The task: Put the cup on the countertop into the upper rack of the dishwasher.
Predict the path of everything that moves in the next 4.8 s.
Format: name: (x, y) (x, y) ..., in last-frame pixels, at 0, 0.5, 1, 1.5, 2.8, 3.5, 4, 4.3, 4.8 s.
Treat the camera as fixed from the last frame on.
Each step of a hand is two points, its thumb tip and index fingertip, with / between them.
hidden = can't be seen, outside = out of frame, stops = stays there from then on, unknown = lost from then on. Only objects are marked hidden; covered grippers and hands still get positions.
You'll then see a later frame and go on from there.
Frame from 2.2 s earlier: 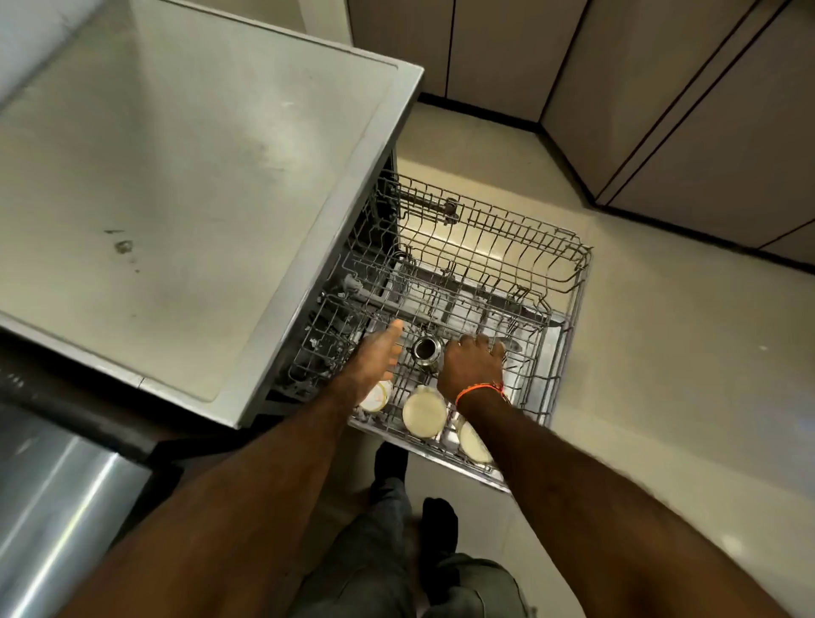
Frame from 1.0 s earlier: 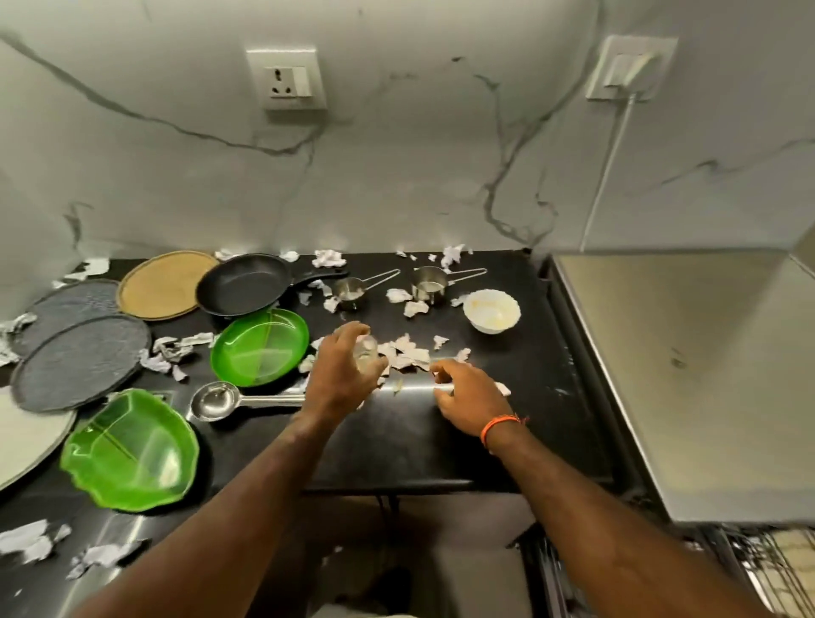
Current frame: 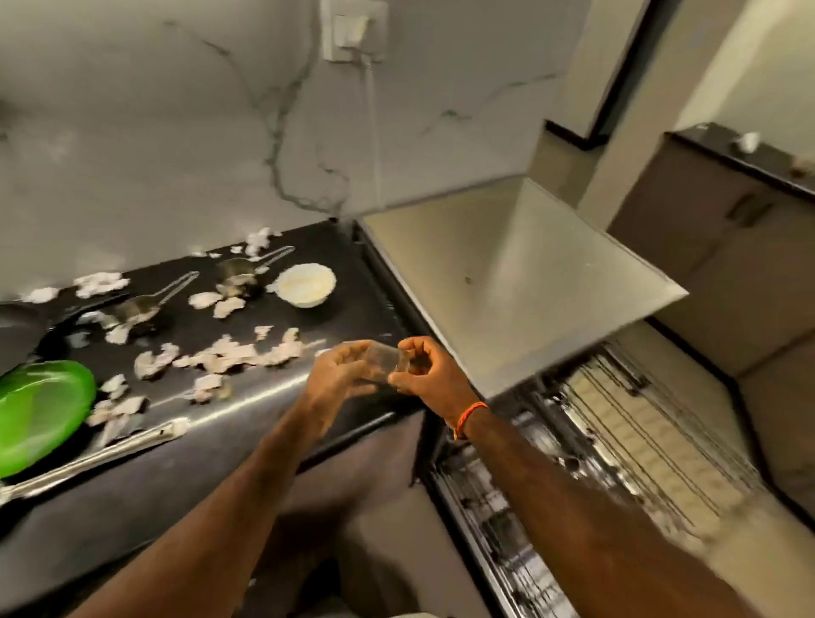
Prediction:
small clear glass cup: (385, 362) (618, 442) (569, 428) (548, 428) (542, 422) (542, 425) (539, 429) (539, 429) hidden
left hand: (376, 376)/(390, 357) (567, 437)/(561, 414) (541, 422)/(545, 417) (538, 408)/(537, 416) (536, 406)/(534, 407) (534, 412)/(535, 413) (556, 425)/(551, 411) (573, 419)/(561, 402) (423, 371)/(414, 346)
right hand: (388, 383)/(398, 354) (607, 445)/(625, 432) (557, 434)/(576, 415) (541, 435)/(558, 421) (542, 435)/(553, 421) (553, 445)/(557, 419) (572, 448)/(579, 422) (591, 444)/(594, 427) (464, 384)/(459, 365)

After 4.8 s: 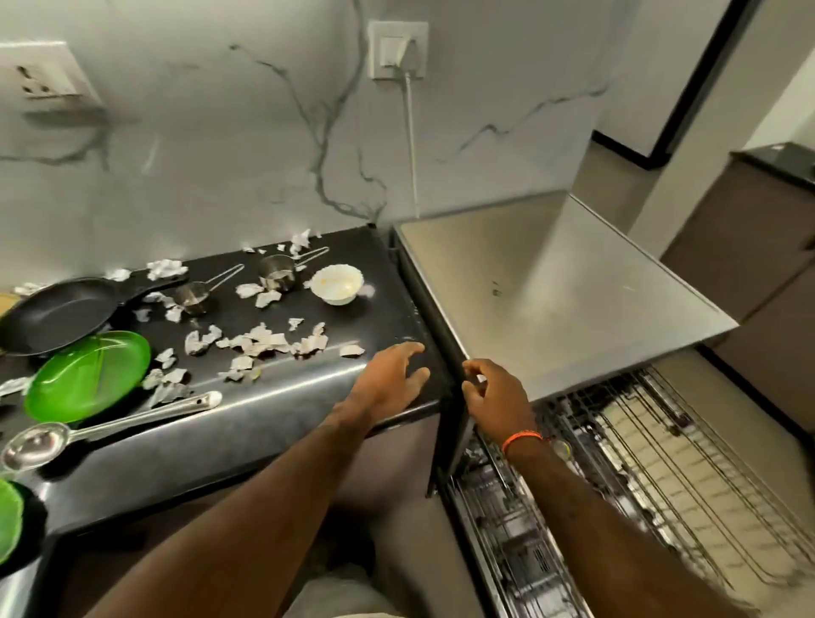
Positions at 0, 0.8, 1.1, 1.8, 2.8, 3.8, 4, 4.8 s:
larger steel cup with wire handle: (278, 271) (278, 271) (278, 271) (419, 281) (690, 475) (681, 505) stops
left hand: (426, 371)/(420, 346) (273, 269)/(263, 240) (273, 284)/(267, 246) (419, 282)/(414, 268) (690, 491)/(701, 457) (677, 498)/(685, 470) (686, 488)/(687, 456) (482, 385)/(476, 351)
right hand: (465, 387)/(462, 369) (298, 256)/(292, 239) (300, 261)/(295, 250) (454, 293)/(447, 295) (723, 524)/(724, 505) (722, 546)/(719, 537) (716, 540)/(719, 527) (515, 397)/(508, 381)

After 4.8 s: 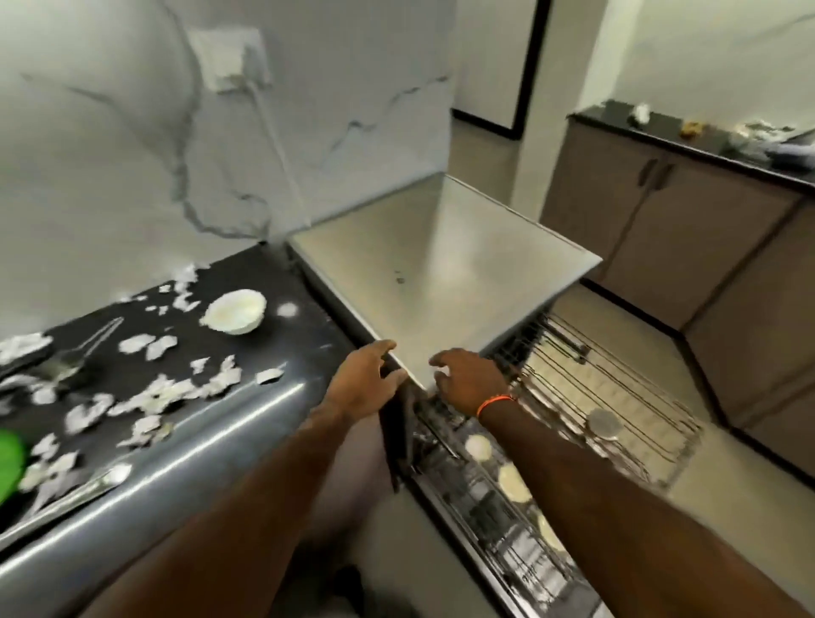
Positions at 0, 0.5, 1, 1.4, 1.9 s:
smaller steel cup with wire handle: (64, 366) (64, 366) (64, 368) (69, 368) (139, 337)
left hand: (405, 372)/(393, 342) (165, 372)/(147, 349) (61, 380)/(40, 361) (63, 375)/(31, 355) (138, 365)/(98, 318)
right hand: (437, 374)/(429, 361) (215, 356)/(209, 349) (117, 335)/(89, 322) (111, 331)/(96, 332) (185, 314)/(173, 316)

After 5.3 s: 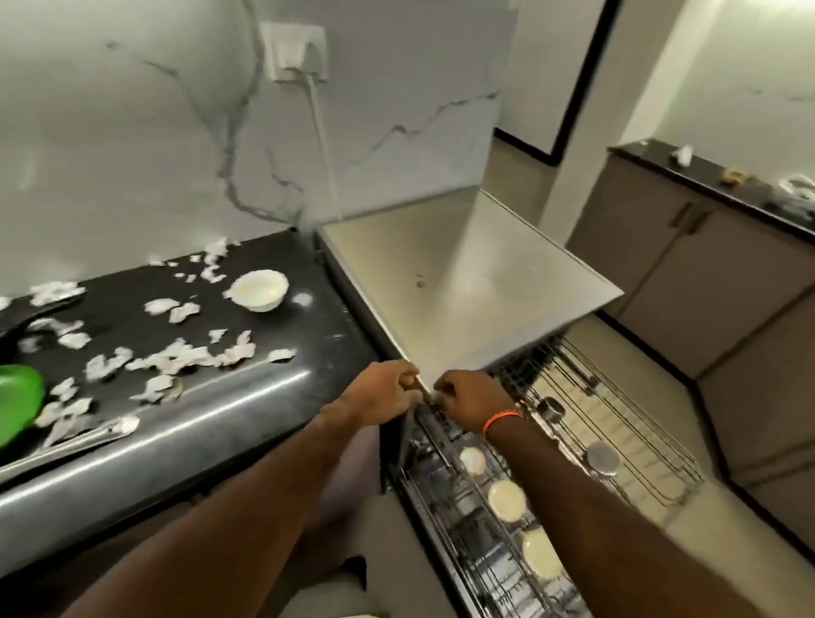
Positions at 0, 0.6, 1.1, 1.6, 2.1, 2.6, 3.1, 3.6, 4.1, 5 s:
small white scalloped bowl: (259, 291) (259, 291) (256, 289) (272, 290) (420, 342) (581, 419) (652, 442) (642, 464) (643, 468) (645, 475)
left hand: (423, 396)/(418, 370) (233, 336)/(231, 317) (237, 314)/(225, 274) (258, 308)/(254, 293) (407, 319)/(405, 326) (584, 404)/(584, 386) (641, 441)/(654, 423) (641, 459)/(650, 449) (641, 461)/(647, 446) (499, 441)/(488, 421)
right hand: (441, 397)/(436, 389) (279, 332)/(278, 305) (274, 308)/(276, 266) (277, 308)/(290, 272) (419, 368)/(438, 327) (574, 441)/(624, 413) (640, 449)/(672, 434) (639, 467)/(657, 463) (656, 474)/(660, 475) (568, 457)/(562, 441)

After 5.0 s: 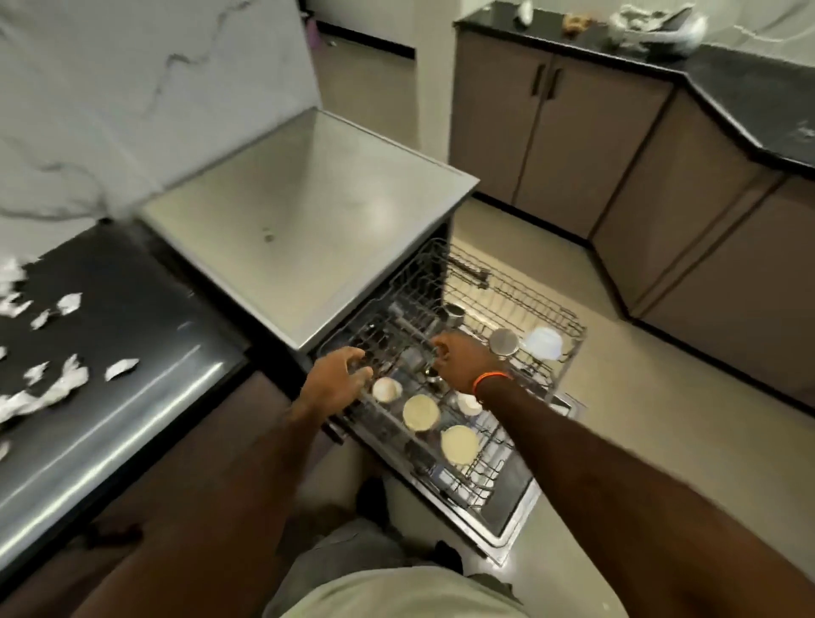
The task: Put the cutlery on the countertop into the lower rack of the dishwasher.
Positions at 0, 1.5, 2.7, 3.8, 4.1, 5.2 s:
grey wire upper dishwasher rack: (465, 357) (465, 357) (465, 357) (460, 351) (445, 337) (378, 292)
left hand: (370, 371)/(361, 355) (460, 595)/(412, 569) (628, 474)/(577, 460) (523, 435)/(522, 429) (500, 415)/(495, 408) (390, 330)/(371, 325)
right hand: (437, 362)/(434, 347) (490, 513)/(458, 490) (659, 414)/(626, 394) (568, 365)/(558, 371) (546, 350)/(535, 355) (426, 277)/(420, 277)

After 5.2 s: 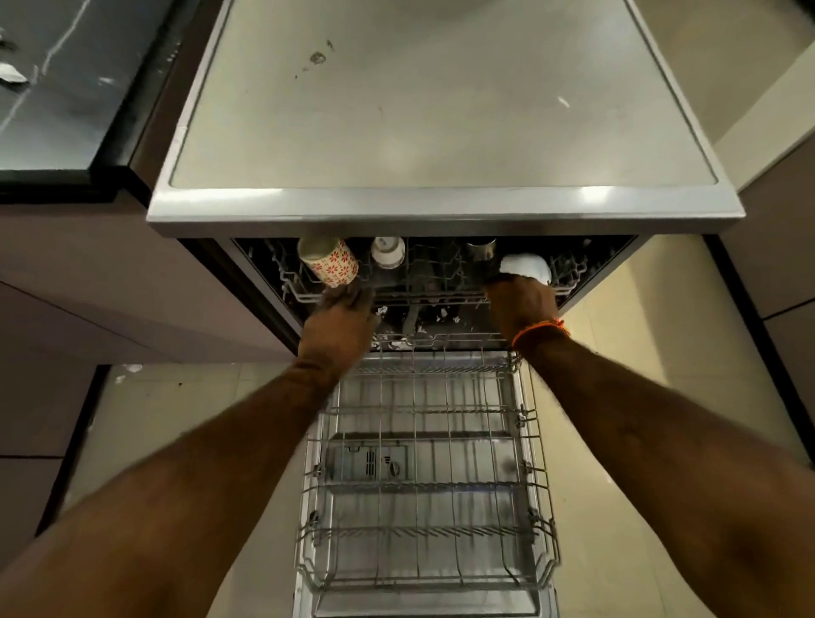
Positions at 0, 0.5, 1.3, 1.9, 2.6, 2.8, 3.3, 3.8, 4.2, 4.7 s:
left hand: (378, 317)/(368, 289) (380, 350)/(367, 275) outside/(311, 539) outside outside outside outside outside outside outside
right hand: (495, 298)/(492, 291) (491, 284)/(489, 281) (506, 559)/(496, 527) outside outside outside outside outside outside outside

